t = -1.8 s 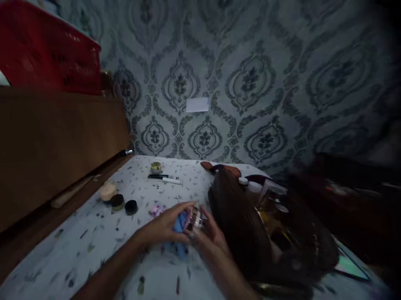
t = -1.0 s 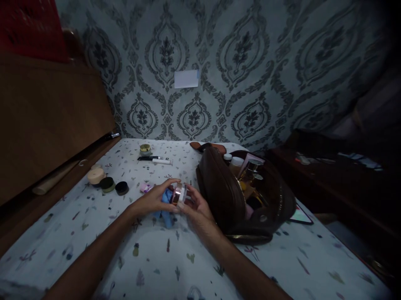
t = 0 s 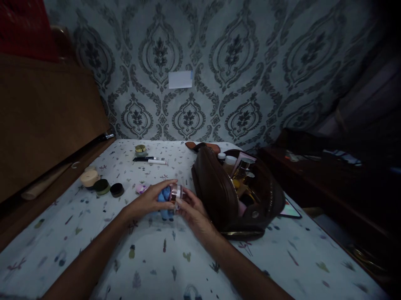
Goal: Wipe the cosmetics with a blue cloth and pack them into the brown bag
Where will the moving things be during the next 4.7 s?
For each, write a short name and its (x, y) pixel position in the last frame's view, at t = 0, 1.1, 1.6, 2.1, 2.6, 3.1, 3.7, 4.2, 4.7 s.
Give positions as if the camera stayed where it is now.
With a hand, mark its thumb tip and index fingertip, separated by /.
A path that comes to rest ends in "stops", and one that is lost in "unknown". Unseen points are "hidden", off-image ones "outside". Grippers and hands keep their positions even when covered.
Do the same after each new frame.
blue cloth: (164, 199) (160, 195) (170, 191) (168, 196) (169, 199) (167, 195) (169, 195) (162, 201) (168, 191)
left hand: (175, 205)/(178, 182) (171, 191)/(168, 182) (177, 193)/(181, 182) (181, 208)/(181, 183) (180, 215)/(185, 188) (180, 209)/(182, 184) (179, 201)/(183, 188) (170, 180)/(173, 188) (176, 199)/(180, 182)
right hand: (178, 198)/(179, 187) (183, 192)/(181, 188) (173, 203)/(183, 187) (181, 193)/(180, 191) (190, 186)/(175, 202) (183, 193)/(177, 193) (184, 188)/(172, 205) (165, 216)/(174, 191) (165, 214)/(179, 188)

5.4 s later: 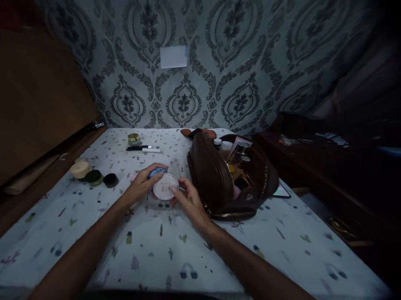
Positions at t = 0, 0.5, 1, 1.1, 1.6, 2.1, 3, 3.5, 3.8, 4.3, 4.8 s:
blue cloth: (157, 172) (155, 171) (181, 158) (195, 155) (217, 174) (216, 177) stops
round clear pink powder jar: (165, 187) (166, 189) (200, 182) (219, 179) (269, 160) (240, 173) hidden hidden (234, 181) stops
left hand: (165, 171)/(168, 169) (163, 167)/(164, 170) (186, 149)/(185, 156) (198, 147)/(198, 151) (215, 180)/(237, 178) (214, 181)/(234, 180) (211, 182)/(234, 179) (211, 183)/(240, 177) (212, 183)/(237, 178) (213, 182)/(236, 177) (209, 182)/(236, 177)
right hand: (171, 186)/(174, 185) (163, 202)/(170, 175) (197, 202)/(201, 165) (222, 194)/(223, 157) (274, 170)/(272, 144) (242, 182)/(234, 170) (230, 187)/(222, 184) (226, 178)/(221, 178) (243, 177)/(232, 176) (255, 186)/(249, 191) (274, 215)/(253, 202)

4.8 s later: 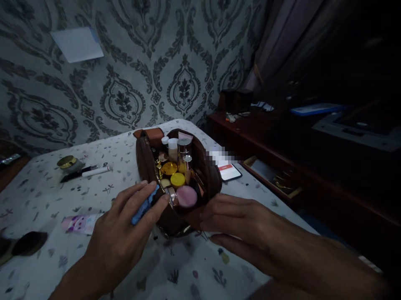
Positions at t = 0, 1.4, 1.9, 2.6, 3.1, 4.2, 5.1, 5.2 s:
blue cloth: (145, 205) (40, 214) (7, 229) outside (21, 212) (88, 208) (73, 207) (73, 205)
pink and white cosmetic tube: (81, 224) (81, 224) (81, 224) (81, 224) (81, 224) (93, 224) (100, 226) (101, 223)
left hand: (142, 212)/(168, 196) (34, 221)/(48, 206) (41, 220)/(56, 207) outside (26, 213)/(25, 202) (83, 212)/(89, 204) (76, 204)/(83, 210) (76, 204)/(83, 208)
right hand: (209, 237)/(183, 232) (57, 275)/(66, 274) (75, 268)/(78, 269) (73, 269)/(77, 272) (74, 269)/(77, 273) (101, 243)/(89, 234) (109, 240)/(100, 227) (110, 237)/(102, 226)

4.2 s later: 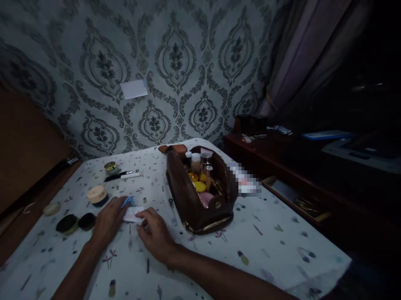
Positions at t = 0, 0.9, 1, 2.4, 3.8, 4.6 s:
blue cloth: (128, 203) (123, 197) (123, 196) (65, 205) (102, 190) (91, 199)
small cream jar with yellow lid: (52, 208) (52, 208) (52, 208) hidden hidden (103, 185)
left hand: (126, 204)/(128, 200) (126, 195)/(127, 201) (126, 195)/(128, 200) (69, 199)/(65, 196) (108, 186)/(106, 184) (98, 180)/(102, 176)

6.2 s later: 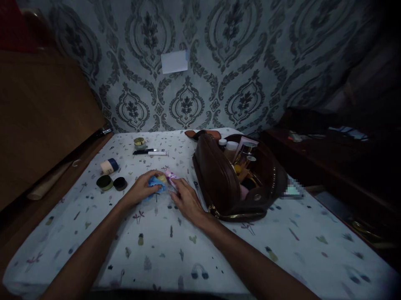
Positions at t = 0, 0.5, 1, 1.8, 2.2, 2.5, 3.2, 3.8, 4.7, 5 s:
blue cloth: (156, 184) (155, 191) (153, 195) (152, 198) (153, 202) (155, 193) (166, 188) (160, 201) (161, 206) (161, 207)
small cream jar with yellow lid: (162, 178) (169, 182) (169, 184) (172, 187) (167, 192) (167, 189) (168, 193) stops
left hand: (161, 186)/(163, 175) (166, 187)/(167, 179) (163, 182)/(166, 178) (166, 184)/(170, 183) (168, 183)/(172, 182) (159, 172)/(161, 172) (168, 190)/(177, 183) (164, 183)/(164, 190) (166, 186)/(165, 193) (168, 184)/(165, 193)
right hand: (172, 192)/(167, 180) (166, 192)/(168, 184) (172, 186)/(167, 182) (167, 192)/(169, 186) (168, 197)/(167, 188) (166, 195)/(168, 185) (171, 186)/(169, 188) (160, 197)/(167, 193) (168, 188)/(170, 179) (170, 185)/(170, 181)

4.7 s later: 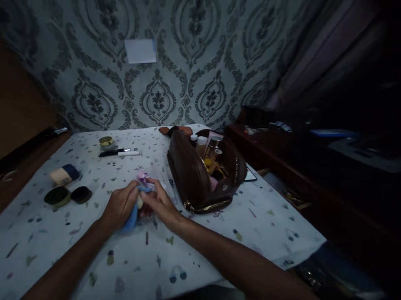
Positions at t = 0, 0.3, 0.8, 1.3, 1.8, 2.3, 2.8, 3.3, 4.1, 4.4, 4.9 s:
blue cloth: (133, 212) (133, 214) (133, 215) (126, 215) (137, 206) (131, 221) (137, 220) (181, 211) (198, 187) (200, 186) hidden
small cream jar with yellow lid: (140, 202) (140, 199) (143, 200) (138, 191) (145, 196) (142, 201) (143, 195) (226, 169) (209, 154) hidden hidden
left hand: (137, 189)/(138, 197) (139, 187)/(138, 197) (142, 189)/(143, 193) (133, 177)/(133, 192) (139, 184)/(140, 188) (140, 182)/(134, 195) (140, 177)/(137, 192) (194, 185)/(190, 184) (186, 186)/(207, 171) (190, 187)/(210, 170) (192, 187)/(206, 173)
right hand: (139, 192)/(143, 181) (142, 188)/(142, 183) (143, 186)/(143, 184) (132, 206)/(138, 185) (141, 203)/(146, 194) (134, 212)/(140, 197) (129, 208)/(140, 189) (211, 182)/(216, 150) (214, 165)/(212, 158) (205, 166)/(205, 166) (204, 167)/(199, 168)

